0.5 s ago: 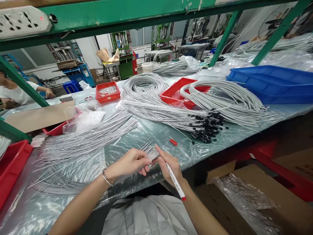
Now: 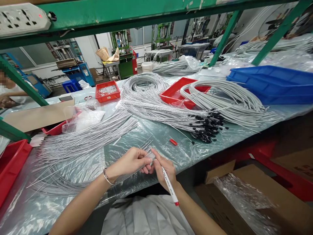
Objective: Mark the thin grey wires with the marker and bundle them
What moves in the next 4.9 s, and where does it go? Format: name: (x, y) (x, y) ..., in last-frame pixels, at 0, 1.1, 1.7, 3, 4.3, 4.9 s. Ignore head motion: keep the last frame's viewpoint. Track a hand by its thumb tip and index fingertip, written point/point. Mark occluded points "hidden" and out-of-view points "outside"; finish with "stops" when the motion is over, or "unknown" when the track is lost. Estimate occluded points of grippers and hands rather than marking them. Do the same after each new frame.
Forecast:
white marker with red end: (169, 184) (174, 173) (168, 180) (186, 170) (182, 170) (184, 171)
bunch of thin grey wires: (122, 178) (151, 163) (123, 172) (131, 173) stops
left hand: (155, 160)/(152, 167) (155, 165)/(150, 173) (152, 158)/(149, 166) (160, 167)/(154, 171) stops
right hand: (155, 161)/(152, 149) (153, 160)/(162, 167) (157, 159)/(153, 147) (169, 157)/(168, 159) (165, 159)/(168, 166) (166, 161)/(171, 169)

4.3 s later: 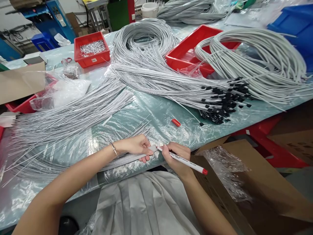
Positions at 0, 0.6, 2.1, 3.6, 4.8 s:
white marker with red end: (183, 161) (186, 161) (163, 187) (199, 156) (249, 173)
bunch of thin grey wires: (122, 161) (122, 161) (173, 178) hidden hidden
bunch of thin grey wires: hidden hidden hidden (108, 156) (134, 165)
left hand: (155, 155)/(149, 158) (154, 156)/(148, 158) (137, 191)/(135, 155) (112, 154)/(106, 155) (133, 171)/(130, 175)
right hand: (164, 146)/(166, 155) (165, 148)/(170, 158) (141, 159)/(141, 174) (178, 138)/(171, 138) (218, 128)/(204, 113)

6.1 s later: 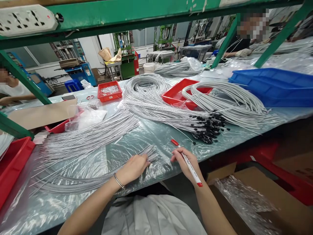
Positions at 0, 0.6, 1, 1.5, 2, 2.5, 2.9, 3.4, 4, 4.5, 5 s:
white marker with red end: (191, 168) (175, 171) (175, 173) (174, 178) (174, 176) (178, 178) (170, 183) (182, 170) (181, 173) (192, 175) hidden
bunch of thin grey wires: (134, 168) (149, 164) (151, 165) (148, 160) (150, 162) (152, 162) (154, 160) (131, 173) (131, 173) (130, 178) (170, 168)
left hand: (151, 163)/(146, 165) (152, 163)/(153, 168) (152, 169)/(151, 173) (151, 161)/(148, 170) (152, 163)/(149, 173) (154, 164)/(151, 173) (158, 160)/(152, 168) (160, 167)/(153, 171) (160, 167)/(152, 172) (157, 161)/(150, 168) (173, 175)/(163, 156)
right hand: (175, 152)/(173, 155) (153, 161)/(158, 168) (154, 163)/(159, 172) (157, 160)/(152, 148) (155, 163)/(153, 156) (159, 157)/(153, 158) (162, 163)/(161, 148) (166, 160)/(168, 168) (165, 162)/(170, 171) (178, 157)/(170, 156) unknown

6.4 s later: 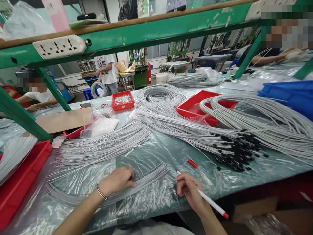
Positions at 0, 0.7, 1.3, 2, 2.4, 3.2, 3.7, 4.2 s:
white marker with red end: (205, 196) (201, 197) (197, 208) (199, 224) outside (203, 218) (202, 234) (195, 232)
bunch of thin grey wires: (132, 181) (134, 174) (159, 195) (159, 190) (161, 191) (168, 198) (136, 214) (138, 209)
left hand: (134, 180)/(131, 178) (135, 177)/(134, 184) (161, 199)/(156, 210) (160, 191)/(154, 201) (163, 191)/(155, 203) (172, 202)/(165, 207) (172, 193)/(165, 204) (173, 191)/(166, 200)
right hand: (184, 176)/(177, 182) (178, 180)/(174, 185) (173, 186)/(170, 188) (178, 192)/(180, 174) (172, 198)/(170, 179) (172, 194)/(181, 209) (177, 194)/(173, 179) (177, 194)/(177, 180)

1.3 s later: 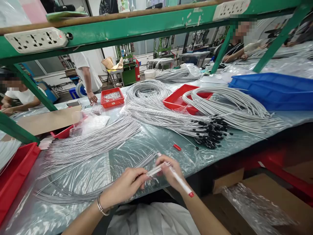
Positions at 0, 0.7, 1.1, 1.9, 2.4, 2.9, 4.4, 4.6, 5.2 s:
white marker with red end: (178, 178) (178, 188) (173, 196) (182, 184) (181, 195) (176, 194) (183, 180) (184, 180) hidden
bunch of thin grey wires: (148, 174) (148, 169) (149, 169) (155, 174) (128, 190) (130, 187) (130, 187) (130, 188) (176, 166)
left hand: (149, 175)/(146, 186) (148, 169)/(144, 179) (150, 169)/(145, 181) (157, 176)/(154, 182) (157, 168)/(153, 179) (159, 167)/(154, 177) (162, 172)/(155, 180) (161, 172)/(154, 180) (171, 170)/(170, 175)
right hand: (159, 164)/(157, 167) (163, 168)/(163, 152) (158, 174)/(155, 158) (158, 171)/(166, 182) (163, 171)/(158, 158) (163, 171)/(161, 158) (167, 168)/(167, 174) (167, 169)/(169, 177) unknown

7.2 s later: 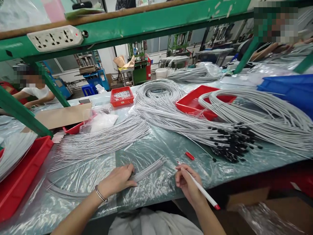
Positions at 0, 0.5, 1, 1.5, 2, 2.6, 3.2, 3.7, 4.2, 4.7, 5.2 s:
white marker with red end: (200, 187) (200, 187) (184, 191) (193, 206) (193, 204) (194, 203) (190, 202) (193, 202) (189, 216) (217, 199) (197, 197)
bunch of thin grey wires: (135, 176) (133, 162) (153, 183) (156, 181) (161, 186) (163, 186) (160, 187) (164, 179) (163, 178) (133, 195) (136, 189)
left hand: (137, 180)/(132, 174) (135, 165)/(133, 172) (155, 190)/(152, 196) (155, 183)/(154, 191) (163, 189)/(161, 193) (165, 188)/(162, 194) (164, 192)/(157, 200) (165, 182)/(162, 191) (166, 178)/(162, 188) (169, 185)/(160, 191) (170, 187)/(163, 191)
right hand: (181, 167)/(177, 170) (181, 168)/(176, 170) (164, 169)/(160, 178) (175, 178)/(172, 164) (164, 183)/(170, 195) (166, 183)/(173, 195) (163, 183)/(171, 193) (172, 175)/(166, 174) (169, 182)/(168, 167) (196, 176)/(187, 174) (176, 179)/(181, 191)

